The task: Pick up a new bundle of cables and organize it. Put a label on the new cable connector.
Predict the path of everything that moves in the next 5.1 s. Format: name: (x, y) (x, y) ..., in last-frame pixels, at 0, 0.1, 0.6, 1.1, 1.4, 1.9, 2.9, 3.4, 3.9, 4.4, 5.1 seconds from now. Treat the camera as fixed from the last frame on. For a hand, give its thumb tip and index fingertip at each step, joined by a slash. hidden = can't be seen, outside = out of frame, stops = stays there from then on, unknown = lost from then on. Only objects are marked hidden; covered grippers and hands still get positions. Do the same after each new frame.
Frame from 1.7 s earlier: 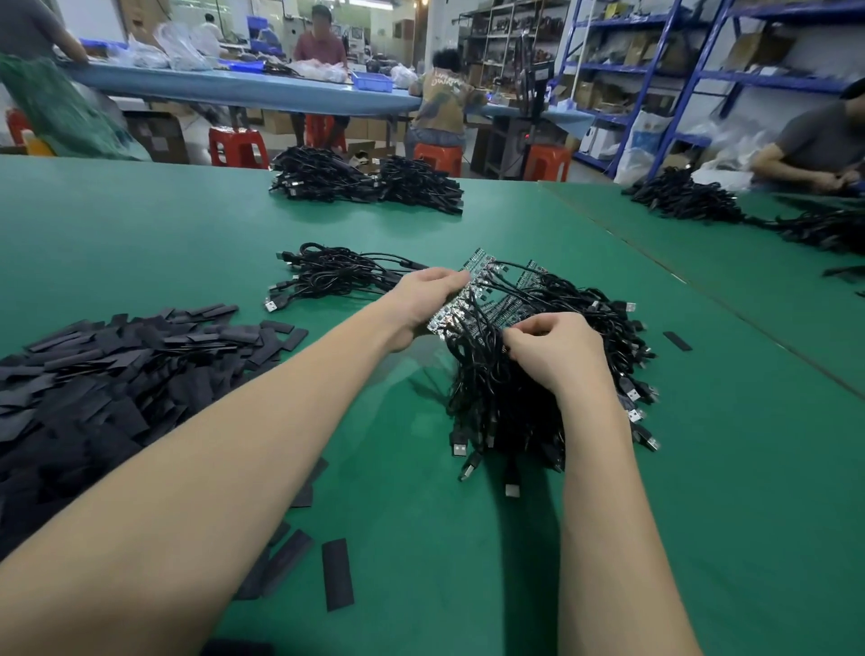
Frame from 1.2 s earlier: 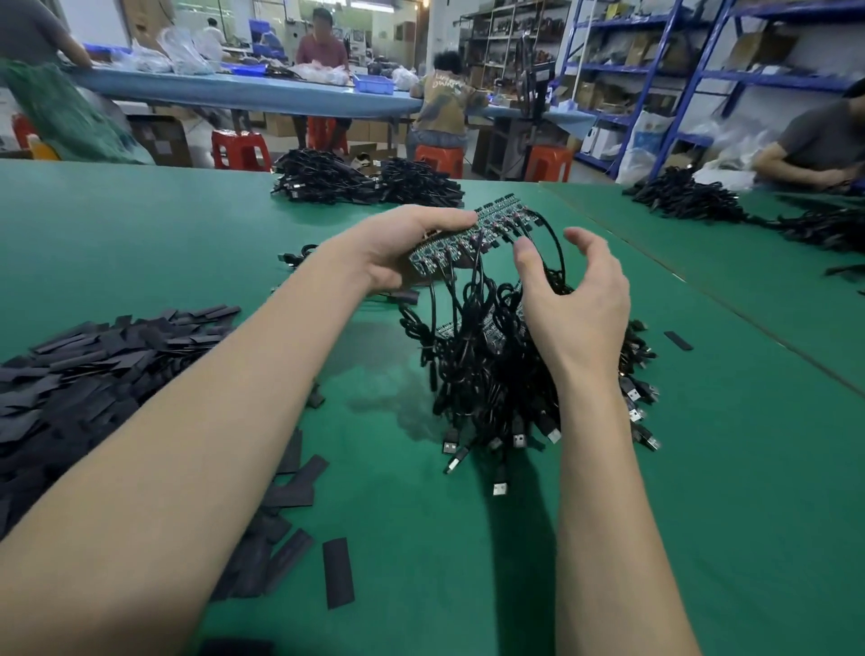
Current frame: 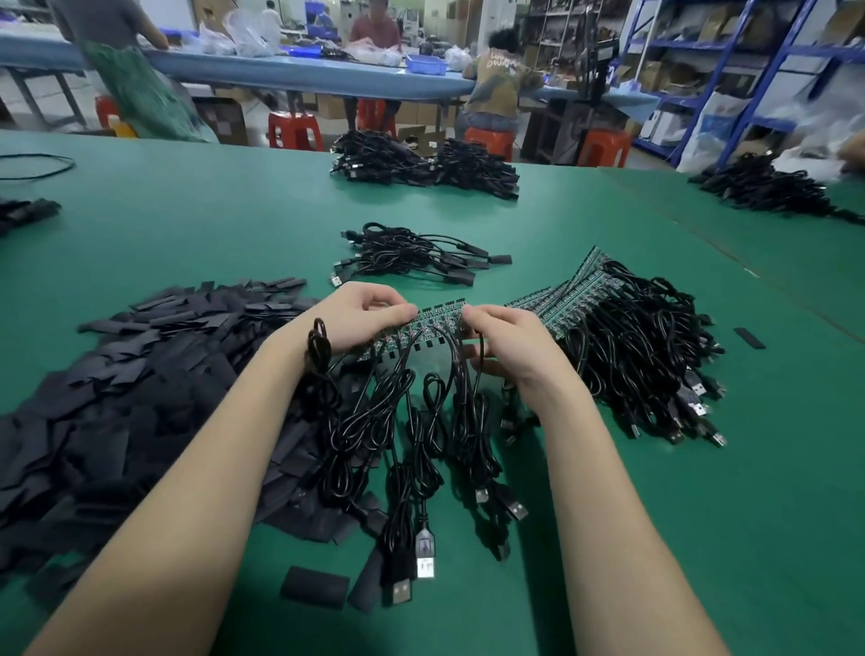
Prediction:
circuit board strip with black USB cables: (412, 413) (410, 412) (397, 422) (391, 419) (384, 418) (380, 425) (383, 444) stops
black USB cable with small circuit board: hidden hidden hidden hidden hidden hidden (457, 420) (460, 428) (461, 445) (457, 426) (453, 425)
flat black label sleeve: hidden hidden hidden hidden hidden hidden hidden hidden (332, 308) (462, 256) (466, 287)
left hand: (420, 308)/(415, 323) (411, 301)/(410, 317) (432, 264)/(410, 307) (435, 259)/(391, 307) (435, 280)/(411, 311) (438, 293)/(436, 314) (444, 315)/(433, 314) (431, 329)/(432, 323) (401, 331)/(411, 319) (433, 318)/(428, 313) (430, 318)/(436, 311)
right hand: (460, 307)/(454, 317) (458, 306)/(455, 312) (431, 317)/(430, 300) (428, 300)/(427, 303) (435, 299)/(432, 301) (439, 304)/(434, 306) (440, 291)/(436, 295) (361, 293)/(357, 294) (346, 298)/(347, 298) (445, 263)/(454, 253) (457, 288)/(464, 278)

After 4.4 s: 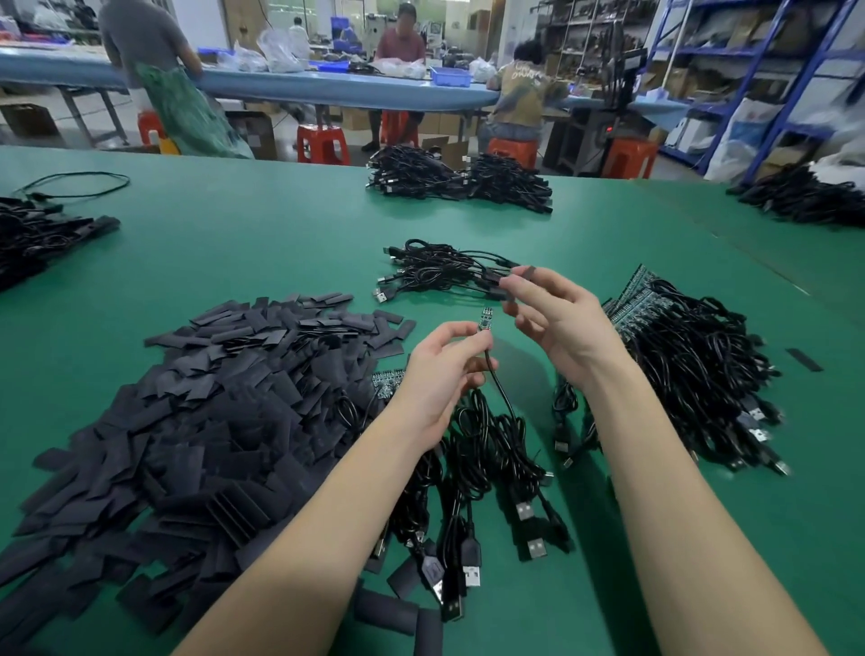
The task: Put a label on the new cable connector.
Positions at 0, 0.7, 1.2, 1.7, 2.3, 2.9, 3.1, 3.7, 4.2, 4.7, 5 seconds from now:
black USB cable with small circuit board: (514, 446) (510, 445) (512, 446) (512, 445) (511, 444) (507, 436) (507, 434) (511, 409) (513, 414) stops
flat black label sleeve: (520, 277) (525, 308) (530, 301) (531, 306) (529, 314) (524, 312) (528, 305) (537, 284) (531, 285) (535, 301) (529, 300)
left hand: (489, 338)/(483, 332) (486, 338)/(492, 330) (488, 341)/(497, 332) (491, 341)/(501, 334) (487, 342)/(501, 336) (491, 331)/(492, 311) (504, 337)/(492, 324) (507, 318)/(504, 306) (505, 323)/(504, 313) (500, 327)/(501, 314) (499, 329)/(499, 317)
right hand: (504, 284)/(511, 273) (516, 309)/(522, 299) (521, 306)/(522, 293) (523, 309)/(522, 298) (522, 317)/(519, 307) (516, 309)/(513, 307) (515, 304)/(515, 307) (534, 277)/(525, 277) (523, 288)/(516, 285) (527, 300)/(519, 290) (520, 299)/(511, 295)

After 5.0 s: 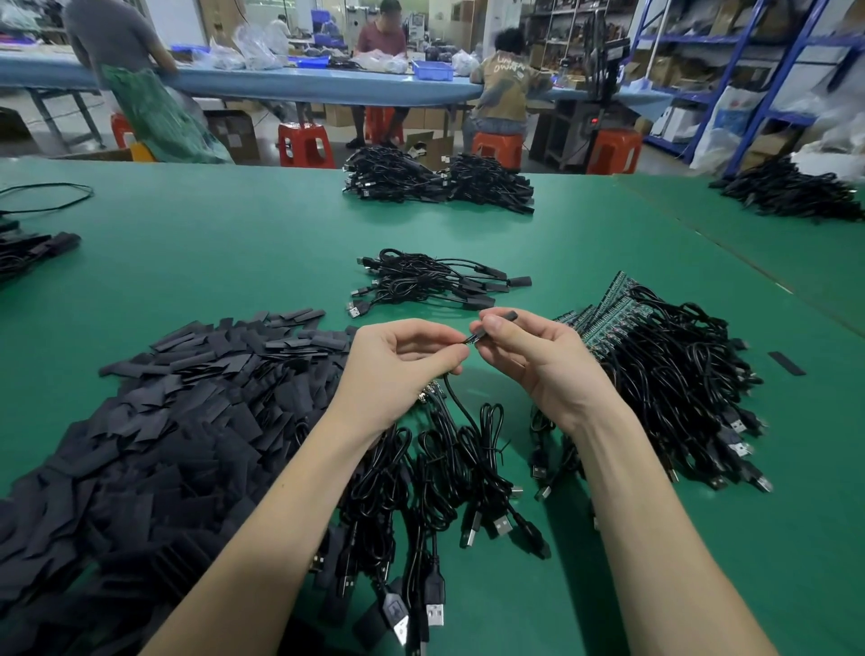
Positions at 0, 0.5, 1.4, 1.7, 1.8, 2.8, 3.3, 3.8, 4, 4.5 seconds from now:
black USB cable with small circuit board: (484, 449) (485, 449) (484, 449) (484, 447) (484, 447) (484, 446) (492, 437) (518, 362) (495, 323) (456, 276)
flat black label sleeve: (497, 323) (495, 319) (484, 325) (473, 325) (469, 324) (466, 329) (502, 314) (464, 256) (441, 229) hidden
left hand: (468, 354)/(466, 342) (461, 352)/(461, 341) (467, 351)/(462, 341) (463, 350)/(452, 343) (462, 353)/(455, 344) (455, 346)/(459, 353) (489, 372)/(491, 385) (497, 318)/(497, 324) (475, 289)/(476, 294) (459, 266)/(462, 266)
right hand: (488, 323)/(480, 317) (485, 322)/(484, 312) (473, 328)/(467, 330) (465, 326)/(458, 331) (466, 322)/(462, 310) (465, 320)/(470, 304) (502, 298)/(508, 284) (524, 292)/(492, 313) (495, 368)/(489, 368) (470, 385)/(467, 380)

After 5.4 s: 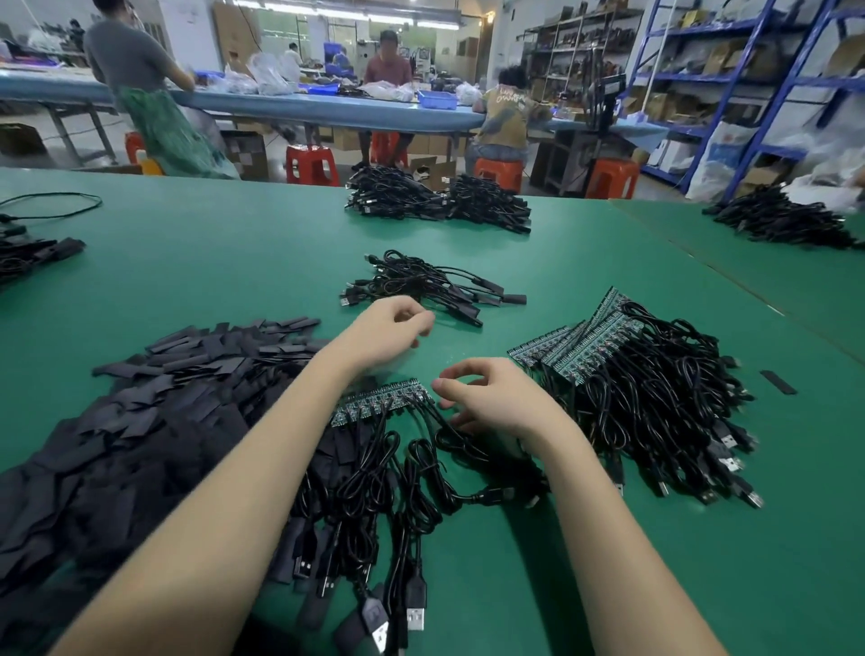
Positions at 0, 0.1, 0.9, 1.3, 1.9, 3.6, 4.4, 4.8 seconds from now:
circuit board strip with black USB cables: (381, 480) (378, 483) (375, 496) (367, 505) (374, 518) stops
black USB cable with small circuit board: hidden hidden hidden hidden (498, 470) (480, 488) (503, 492) (507, 496)
flat black label sleeve: hidden hidden hidden hidden hidden (357, 324) (512, 315) (512, 318)
left hand: (434, 319)/(432, 332) (424, 339)/(423, 354) (426, 356)/(421, 364) (427, 385)/(426, 380) (439, 339)/(429, 336) (479, 377)/(469, 369) (484, 366)/(488, 365) (491, 369)/(494, 366)
right hand: (429, 383)/(435, 382) (421, 389)/(432, 376) (427, 373)/(431, 364) (429, 378)/(424, 372) (469, 325)/(474, 323) (369, 326)/(370, 323) (512, 318)/(503, 309) (513, 322)/(505, 306)

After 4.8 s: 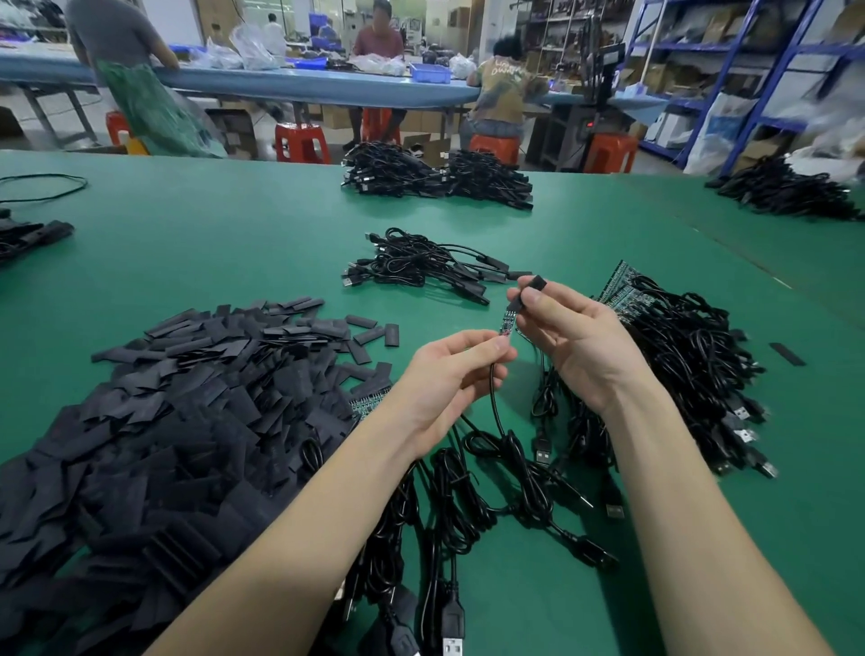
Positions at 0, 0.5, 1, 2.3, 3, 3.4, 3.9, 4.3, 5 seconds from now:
black USB cable with small circuit board: (524, 473) (526, 476) (529, 482) (462, 458) (443, 458) (457, 448) stops
flat black label sleeve: (527, 293) (529, 298) (539, 307) (502, 303) (486, 319) (493, 292) (497, 299) (487, 305) (482, 307)
left hand: (505, 347)/(508, 344) (510, 351)/(505, 345) (519, 361)/(515, 353) (462, 333)/(467, 333) (454, 350)/(459, 349) (459, 314)/(453, 308) (460, 325)/(460, 318) (462, 331)/(462, 325) (468, 337)/(456, 324)
right hand: (528, 298)/(518, 282) (530, 301)/(519, 286) (542, 310)/(526, 297) (497, 312)/(495, 295) (481, 323)/(476, 300) (486, 298)/(482, 284) (492, 298)/(484, 287) (484, 305)/(474, 292) (474, 304)/(462, 304)

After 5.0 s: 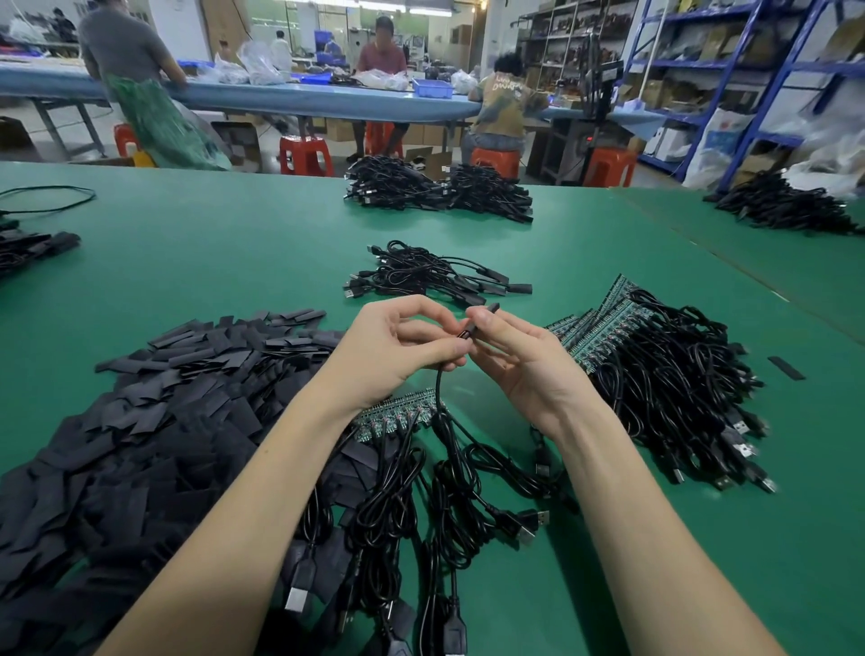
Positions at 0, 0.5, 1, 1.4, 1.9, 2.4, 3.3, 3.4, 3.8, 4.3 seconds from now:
black USB cable with small circuit board: (457, 463) (454, 463) (458, 459) (458, 453) (479, 434) (421, 272) stops
flat black label sleeve: (481, 319) (481, 323) (473, 323) (470, 322) (519, 305) (508, 265) hidden hidden hidden hidden
left hand: (468, 348)/(456, 336) (466, 350)/(456, 340) (464, 344)/(453, 338) (461, 344)/(450, 338) (493, 398)/(478, 384) (441, 265)/(447, 257) (440, 327)/(428, 321) (434, 343)/(427, 341) (430, 357)/(423, 367) (435, 368)/(436, 364)
right hand: (474, 316)/(462, 316) (475, 322)/(463, 321) (477, 307)/(475, 287) (469, 310)/(472, 295) (520, 290)/(524, 281) (546, 300)/(546, 301) (449, 366)/(451, 371) (436, 370)/(442, 375) (427, 382)/(429, 378) (439, 368)/(431, 365)

